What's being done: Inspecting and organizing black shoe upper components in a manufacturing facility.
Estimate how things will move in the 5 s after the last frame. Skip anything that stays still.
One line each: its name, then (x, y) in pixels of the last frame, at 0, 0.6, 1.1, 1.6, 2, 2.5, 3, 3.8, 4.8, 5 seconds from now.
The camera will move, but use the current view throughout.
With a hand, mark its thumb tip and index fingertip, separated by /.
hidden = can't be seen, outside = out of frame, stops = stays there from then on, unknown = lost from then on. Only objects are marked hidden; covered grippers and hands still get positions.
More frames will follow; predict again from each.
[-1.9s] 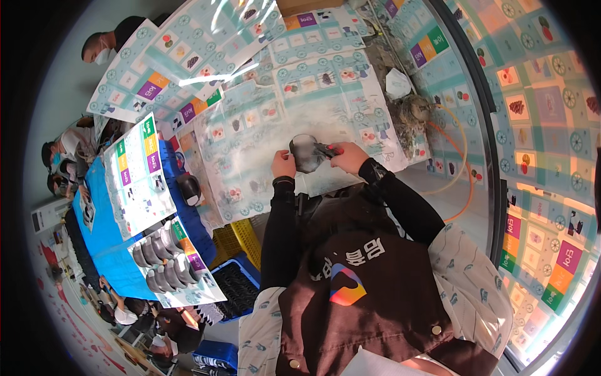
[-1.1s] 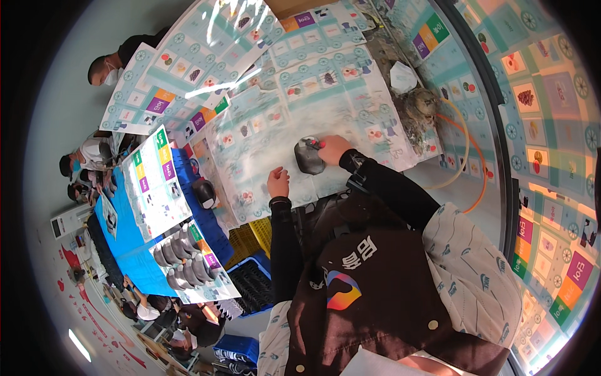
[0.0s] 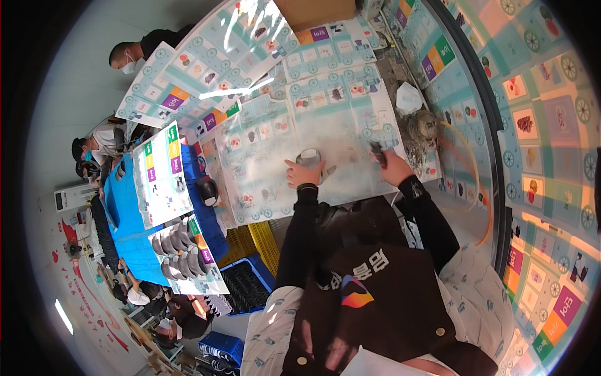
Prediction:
black curved shoe upper piece: (309, 162) (211, 263) (176, 304) (180, 286) stops
black curved shoe upper piece: (208, 191) (208, 191) (208, 191) (208, 191) (219, 186) (288, 197) (312, 173) stops
spray gun with orange hose: (378, 153) (398, 160) (391, 165) (383, 172) (374, 179) (387, 174) (398, 163) (315, 165) (321, 169) (319, 174)
left hand: (321, 160)/(283, 160) (229, 220)/(198, 226) (182, 268)/(182, 279) (205, 232)/(203, 223) (219, 187)/(219, 194) (280, 180)/(278, 172) (306, 168)/(297, 162) (305, 169)/(302, 167) stops
right hand: (381, 164)/(381, 157) (405, 163)/(405, 150) (374, 165)/(372, 154) (339, 178)/(337, 167) (374, 212)/(374, 202) (300, 188)/(297, 172) (399, 180)/(406, 159) (331, 169)/(328, 163) (339, 168)/(339, 166) (335, 174)/(335, 172)

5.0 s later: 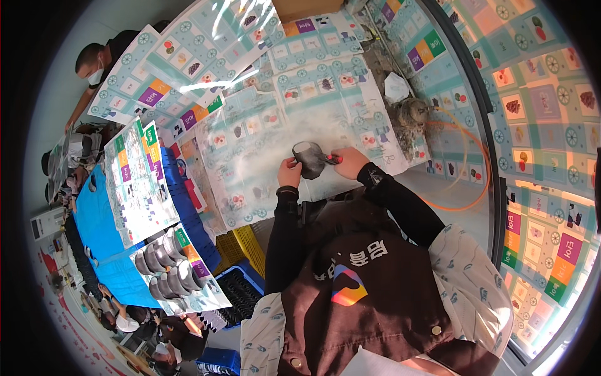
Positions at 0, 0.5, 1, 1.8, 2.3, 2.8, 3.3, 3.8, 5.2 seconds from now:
black curved shoe upper piece: (309, 160) (311, 159) (307, 159) (308, 153) (302, 162) (299, 164) (305, 162) (305, 162) (196, 299)
spray gun with orange hose: (331, 159) (334, 166) (329, 155) (326, 128) (305, 153) (297, 156) (292, 157) (307, 147) hidden
left hand: (299, 161)/(292, 156) (304, 159)/(296, 155) (294, 164)/(289, 161) (315, 164)/(314, 158) (330, 166)/(327, 164) (324, 167)/(317, 166) (348, 176)/(345, 175) (301, 177)/(290, 179) (185, 293)/(194, 319)
right hand: (337, 161)/(335, 159) (342, 167)/(340, 163) (330, 161)/(328, 156) (333, 139)/(330, 134) (317, 156)/(319, 158) (313, 156)/(315, 155) (309, 149)/(313, 151) (322, 148)/(323, 147) (339, 163)/(332, 155)

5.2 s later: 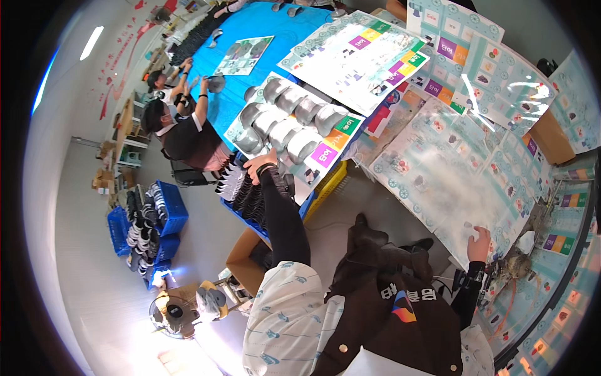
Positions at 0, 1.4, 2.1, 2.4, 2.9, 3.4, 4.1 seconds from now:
black curved shoe upper piece: (249, 143) (249, 143) (249, 143) (249, 143) (249, 143) (249, 143) (205, 117)
black curved shoe upper piece: (280, 162) (268, 158) (268, 158) (268, 158) (268, 158) (268, 158) (222, 136)
printed board loaded with shoe pieces: (294, 133) (293, 132) (304, 130) (299, 135) (291, 132) (292, 135) (246, 112)
left hand: (273, 147)/(242, 166) (294, 180)/(294, 176) (310, 180)/(311, 179) (307, 185)/(307, 182) (301, 179)/(298, 175) (293, 186)/(292, 181) (241, 161)/(243, 159)
right hand: (474, 236)/(477, 227) (405, 181)/(401, 174) (399, 169)/(396, 165) (386, 171)/(383, 167) (270, 96)/(254, 73) (359, 143)/(354, 136) (359, 133)/(355, 130)

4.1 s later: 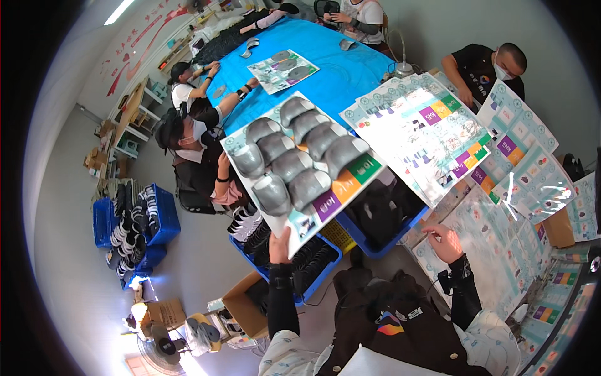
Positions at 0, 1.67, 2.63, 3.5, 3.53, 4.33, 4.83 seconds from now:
black curved shoe upper piece: (248, 160) (294, 92) (294, 92) (294, 92) (294, 92) hidden hidden
black curved shoe upper piece: (271, 194) (306, 103) (306, 103) (306, 103) (306, 103) hidden hidden
printed board loaded with shoe pieces: (300, 167) (315, 93) stops
empty printed board: (423, 132) (423, 132) (425, 122) (360, 204) (361, 204) (344, 223) (344, 223)
left hand: (286, 225)/(286, 220) (298, 122)/(299, 118) (399, 175)/(393, 166) (318, 241)/(312, 230) (320, 240)/(313, 229) (300, 333)/(303, 337) (282, 366)/(288, 370)
right hand: (431, 233)/(427, 228) (437, 232)/(437, 229) (466, 146)/(469, 144) (397, 232)/(391, 237) (397, 232)/(391, 238) (370, 293)/(370, 293) (278, 319)/(281, 320)

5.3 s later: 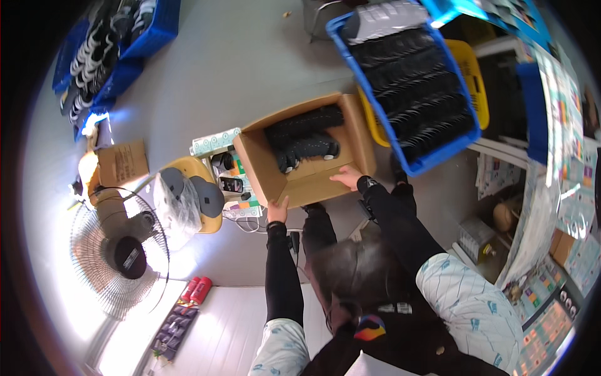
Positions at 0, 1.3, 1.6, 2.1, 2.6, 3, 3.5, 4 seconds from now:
stack of flat black shoe pieces: (308, 150) (297, 152) (294, 155) (295, 153) (295, 159) (459, 209) (543, 225) (554, 210)
left hand: (282, 199)/(269, 201) (293, 157)/(287, 155) (290, 164)/(283, 158) (290, 154)/(283, 152) (293, 169)/(279, 160) (420, 237)/(384, 190) (543, 224)/(548, 181) (556, 205)/(555, 184)
right hand: (323, 178)/(332, 169) (308, 151)/(313, 137) (306, 161)/(308, 149) (303, 153)/(305, 142) (315, 166)/(315, 145) (441, 233)/(445, 185) (524, 236)/(529, 223) (546, 222)/(541, 217)

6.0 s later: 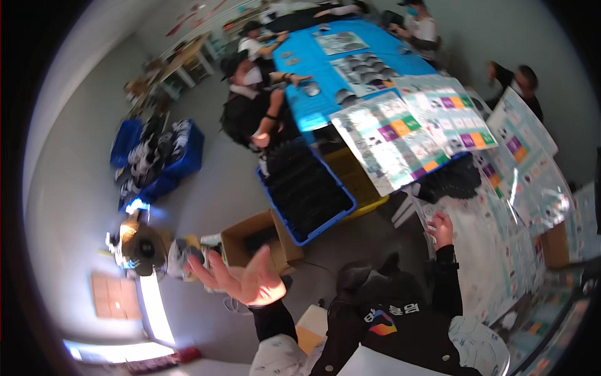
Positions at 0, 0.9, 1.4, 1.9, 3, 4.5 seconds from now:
spray gun with orange hose: (481, 322) (481, 322) (481, 322) (481, 322) (481, 328) (503, 311)
black curved shoe upper piece: hidden hidden hidden (435, 195) hidden (470, 293)
left hand: (261, 263)/(255, 244) (407, 215)/(400, 204) (404, 206)/(403, 209) (430, 198)/(427, 197) (423, 248)/(424, 242) (472, 287)/(472, 283)
right hand: (436, 215)/(436, 210) (460, 181)/(475, 181) (455, 206)/(455, 203) (437, 202)/(440, 196) (460, 331)/(465, 330) (485, 318)/(486, 315)

